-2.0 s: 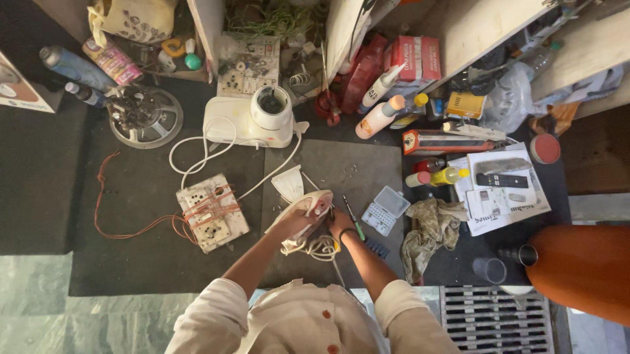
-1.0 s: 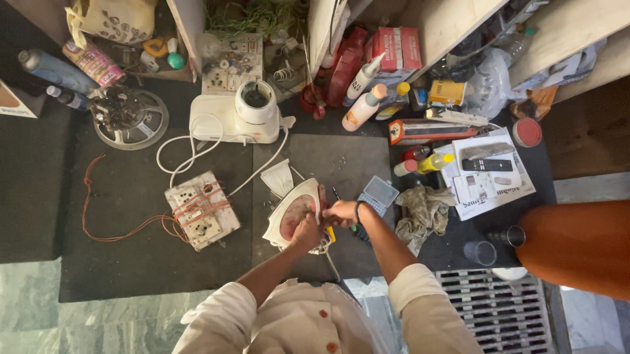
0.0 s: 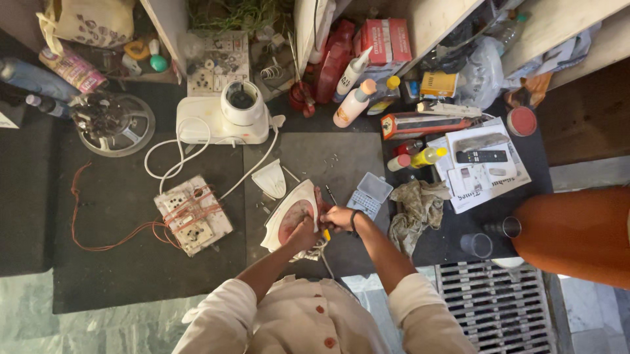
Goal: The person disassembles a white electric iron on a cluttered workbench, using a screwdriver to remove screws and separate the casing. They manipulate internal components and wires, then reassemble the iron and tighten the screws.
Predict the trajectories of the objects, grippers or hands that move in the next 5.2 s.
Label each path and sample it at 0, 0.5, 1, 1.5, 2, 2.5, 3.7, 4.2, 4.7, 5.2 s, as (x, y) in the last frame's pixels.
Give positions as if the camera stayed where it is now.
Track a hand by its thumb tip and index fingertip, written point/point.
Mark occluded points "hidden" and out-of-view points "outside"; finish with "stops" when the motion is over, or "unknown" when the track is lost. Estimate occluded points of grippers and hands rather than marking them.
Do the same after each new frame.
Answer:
left hand: (323, 231)/(311, 220) (324, 231)/(311, 220) (323, 226)/(313, 217) (328, 226)/(323, 218) (323, 226)/(313, 219) (324, 226)/(316, 217) (325, 226)/(315, 221) (319, 227)/(314, 220) (324, 230)/(313, 224) (328, 230)/(317, 218)
right hand: (316, 217)/(319, 226) (320, 218)/(322, 226) (318, 216)/(323, 219) (321, 209)/(326, 221) (321, 210)/(326, 216) (317, 211)/(316, 217) (316, 209)/(322, 224) (318, 211)/(322, 218) (318, 213)/(326, 215) (320, 214)/(324, 223)

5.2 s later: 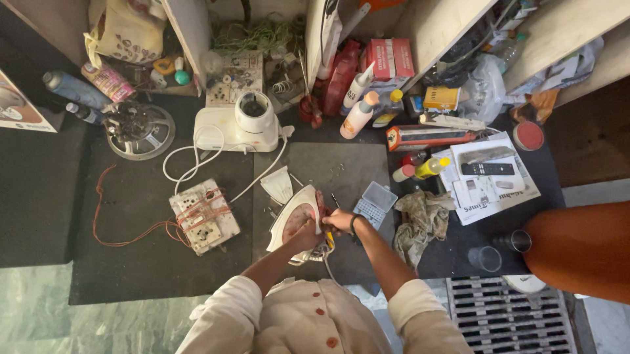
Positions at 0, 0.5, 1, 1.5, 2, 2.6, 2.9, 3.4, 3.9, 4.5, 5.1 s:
right hand: (319, 220)/(323, 230) (319, 218)/(323, 227) (318, 222)/(325, 223) (316, 212)/(316, 218) (312, 216)/(316, 226) (314, 215)/(318, 224) (315, 223)/(325, 219) (316, 219)/(319, 229) (317, 224)/(322, 230) (319, 224)/(325, 227) (331, 224)/(337, 235)

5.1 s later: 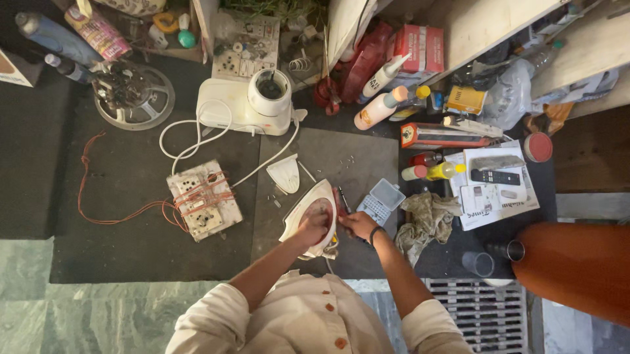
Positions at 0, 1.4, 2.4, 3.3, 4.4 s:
white and pink electric iron: (311, 218) (296, 211) (295, 212) (299, 217) (302, 221)
left hand: (326, 231)/(335, 221) (318, 223)/(308, 209) (315, 223)/(306, 210) (307, 233)/(303, 209) (333, 210)/(324, 206)
right hand: (339, 219)/(343, 231) (312, 201)/(325, 214) (312, 206)/(315, 212) (321, 195)/(318, 199) (334, 209)/(328, 200)

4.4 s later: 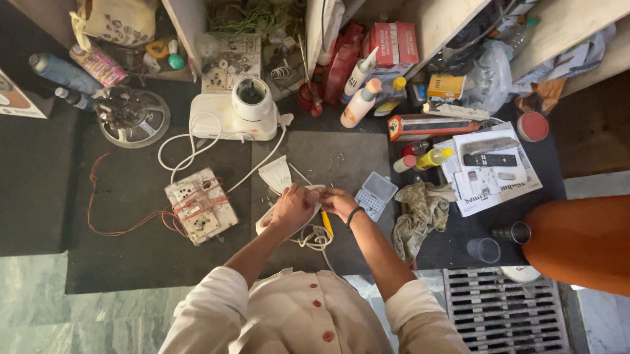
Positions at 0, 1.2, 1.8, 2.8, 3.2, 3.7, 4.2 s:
white and pink electric iron: (291, 211) (297, 211) (290, 207) (300, 202) (296, 205) (287, 208) (288, 207)
green and black screwdriver: hidden (349, 208) (345, 185) (328, 193) (322, 200) (309, 203) (311, 202)
left hand: (316, 196)/(308, 194) (306, 202)/(300, 188) (292, 193)/(290, 178) (306, 203)/(299, 191) (294, 215)/(295, 190) (279, 217)/(279, 203) (278, 218)/(279, 205)
right hand: (325, 199)/(319, 192) (347, 222)/(352, 209) (340, 196)/(340, 193) (314, 203)/(316, 186) (311, 212)/(316, 189) (298, 217)/(302, 194) (300, 217)/(304, 192)

